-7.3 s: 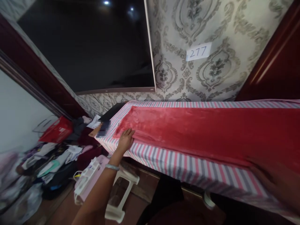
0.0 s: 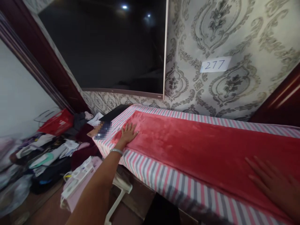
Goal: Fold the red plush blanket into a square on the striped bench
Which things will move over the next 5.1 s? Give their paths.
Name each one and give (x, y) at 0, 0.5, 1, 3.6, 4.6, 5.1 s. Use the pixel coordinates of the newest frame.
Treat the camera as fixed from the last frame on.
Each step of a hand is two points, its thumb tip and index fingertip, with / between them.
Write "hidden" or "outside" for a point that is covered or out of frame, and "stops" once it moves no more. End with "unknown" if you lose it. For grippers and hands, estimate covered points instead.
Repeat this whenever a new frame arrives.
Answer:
red plush blanket: (216, 153) (220, 155) (234, 157) (299, 181) (279, 175) (279, 169)
left hand: (138, 131)/(136, 124) (132, 137)/(130, 130) (154, 157)/(156, 146) (170, 135)/(174, 132) (169, 157)/(174, 150) (188, 161)/(198, 156)

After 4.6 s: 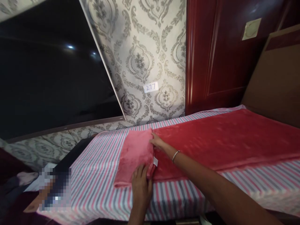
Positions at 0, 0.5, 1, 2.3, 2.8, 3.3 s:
red plush blanket: (206, 147) (205, 144) (207, 143) (189, 145) (183, 148) (197, 147)
left hand: (146, 177)/(148, 166) (161, 170)/(165, 160) (163, 172)/(167, 163) (145, 165)/(142, 153) (146, 167)/(139, 155) (145, 163)/(138, 154)
right hand: (149, 142)/(149, 134) (159, 138)/(155, 132) (160, 137)/(157, 132) (144, 135)/(145, 128) (132, 144)/(134, 136) (147, 136)/(149, 130)

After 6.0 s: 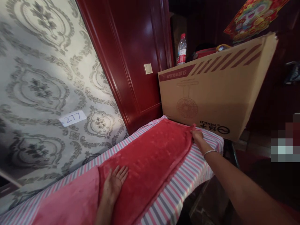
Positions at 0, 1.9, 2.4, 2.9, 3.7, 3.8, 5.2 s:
red plush blanket: hidden (120, 195) (117, 199) (113, 199) (121, 198) (123, 198) (122, 194)
left hand: (113, 169)/(117, 163) (125, 155)/(121, 147) unknown

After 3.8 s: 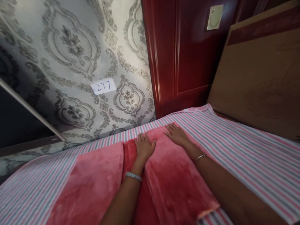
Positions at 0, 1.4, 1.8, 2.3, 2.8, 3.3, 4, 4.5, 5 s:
red plush blanket: (143, 178) (144, 178) (138, 180) (141, 179) (144, 178) (145, 176) (146, 179) (145, 184) (145, 185)
left hand: (153, 140)/(145, 133) (152, 180)/(151, 167) (125, 183)/(121, 171) (113, 170)/(118, 160) (118, 157)/(121, 151) (124, 143)/(121, 140) (122, 163)/(123, 161) outside/(130, 206) outside/(134, 214)
right hand: (165, 132)/(165, 126) (183, 156)/(179, 144) stops

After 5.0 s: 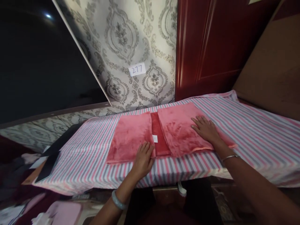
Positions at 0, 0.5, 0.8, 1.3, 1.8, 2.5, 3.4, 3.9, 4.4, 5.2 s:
left hand: (152, 156)/(154, 146) (161, 156)/(157, 140) (149, 140)/(150, 131) (151, 144)/(152, 136) (155, 146)/(152, 136) (137, 140)/(138, 135) (123, 135)/(123, 129) (130, 132)/(128, 126) (130, 130)/(127, 125) (131, 122)/(129, 119)
right hand: (192, 125)/(191, 119) (192, 125)/(191, 119) (193, 126)/(191, 119) (152, 122)/(150, 116) (142, 123)/(144, 116) (140, 127)/(141, 119) (134, 134)/(137, 125) (132, 137)/(134, 129) (138, 129)/(142, 122) (140, 120)/(144, 115)

